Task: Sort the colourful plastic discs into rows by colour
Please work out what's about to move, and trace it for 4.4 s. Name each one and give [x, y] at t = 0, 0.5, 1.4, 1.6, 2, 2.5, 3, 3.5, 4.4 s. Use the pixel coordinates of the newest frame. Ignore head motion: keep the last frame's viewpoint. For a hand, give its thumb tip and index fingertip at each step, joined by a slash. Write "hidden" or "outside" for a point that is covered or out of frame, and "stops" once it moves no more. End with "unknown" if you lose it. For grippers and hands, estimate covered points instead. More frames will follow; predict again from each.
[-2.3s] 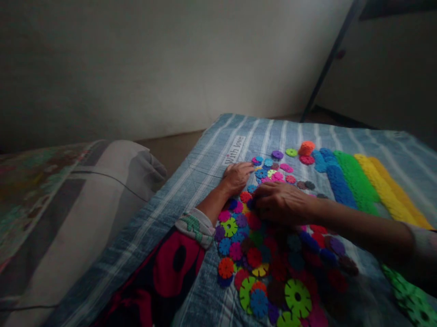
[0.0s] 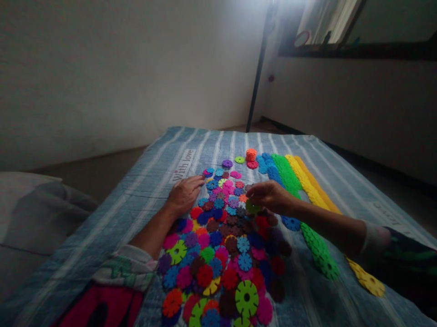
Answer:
large lime green disc: [254, 206] [248, 176] [247, 178] [245, 172] [238, 159] stops
right hand: [250, 203]/[247, 201] [248, 172]/[242, 171] [252, 180]/[247, 180] [251, 173]/[245, 173] [242, 163]/[237, 159] [243, 162]/[234, 159] [226, 184]/[225, 186] [226, 181]/[225, 185] [237, 151]/[237, 148]

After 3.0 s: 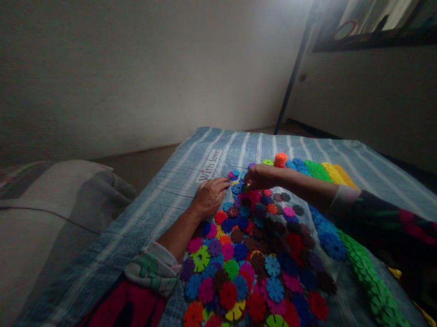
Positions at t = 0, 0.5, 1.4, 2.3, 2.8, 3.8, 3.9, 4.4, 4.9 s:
small lime green disc: [247, 186] [250, 181] hidden [264, 164] [269, 163] stops
small blue disc: hidden hidden hidden hidden hidden [302, 210] [314, 220] [335, 245] [334, 241]
right hand: [252, 187]/[251, 188] [253, 184]/[252, 187] [265, 151]/[265, 148] [271, 168]/[261, 162] [238, 192]/[238, 185] [305, 216]/[295, 206] [320, 226]/[309, 217] [345, 257]/[335, 243] [240, 244]/[248, 249]

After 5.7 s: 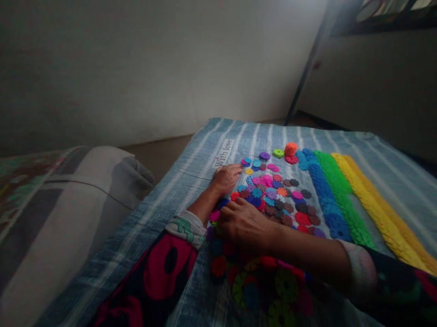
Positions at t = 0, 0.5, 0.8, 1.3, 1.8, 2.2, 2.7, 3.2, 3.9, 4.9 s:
medium lime green disc: [218, 226] [257, 244] hidden hidden hidden hidden hidden hidden hidden hidden
large lime green disc: [287, 285] [287, 285] [287, 285] [290, 286] [292, 272] [283, 174] [282, 166] [280, 167] [276, 152] hidden
right hand: [223, 236]/[225, 233] [259, 233]/[266, 243] [299, 275]/[312, 285] [299, 286]/[279, 282] [298, 275]/[304, 278] [283, 173]/[282, 173] [283, 168]/[278, 164] [282, 172]/[277, 166] [283, 148]/[279, 150] [271, 160]/[261, 150]

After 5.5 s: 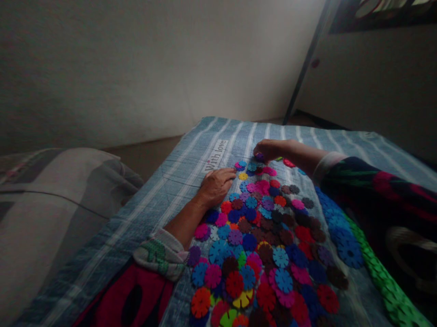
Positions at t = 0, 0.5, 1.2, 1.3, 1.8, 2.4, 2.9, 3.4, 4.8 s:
small purple disc: hidden hidden hidden hidden hidden hidden hidden [274, 161] [265, 156]
right hand: [267, 163]/[257, 159] [264, 164]/[258, 160] [261, 161]/[254, 153] [257, 166]/[251, 157] outside [279, 323]/[271, 304] outside/[258, 302] [271, 169]/[271, 161] outside

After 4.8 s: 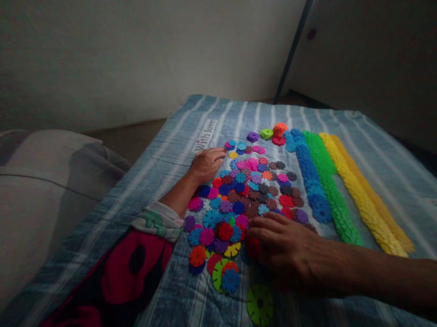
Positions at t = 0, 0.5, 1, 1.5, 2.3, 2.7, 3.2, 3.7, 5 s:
small blue disc: hidden [268, 229] [278, 184] [283, 184] [319, 204] stops
right hand: [268, 282]/[265, 273] [274, 250]/[274, 261] [281, 179]/[278, 184] [285, 179]/[278, 180] [325, 206]/[318, 211] [271, 299]/[276, 302] [231, 295]/[233, 288] [226, 247]/[228, 242] [210, 248]/[208, 245]

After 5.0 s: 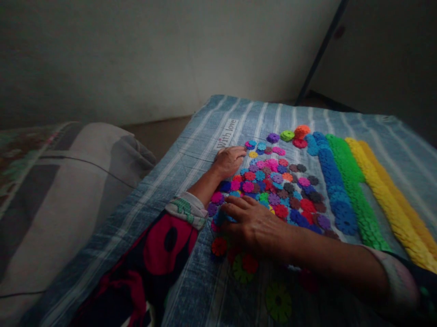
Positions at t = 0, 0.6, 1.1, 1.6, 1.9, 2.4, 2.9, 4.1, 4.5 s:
large lime green disc: [279, 301] [279, 301] [279, 303] hidden hidden hidden [294, 135] [288, 134] [287, 133]
right hand: [230, 238]/[228, 236] [240, 241]/[242, 250] [294, 297]/[305, 317] [262, 292]/[272, 301] [256, 289]/[270, 299] [279, 263]/[283, 268] [294, 142]/[289, 135] [274, 154]/[270, 152] [242, 264]/[252, 261]

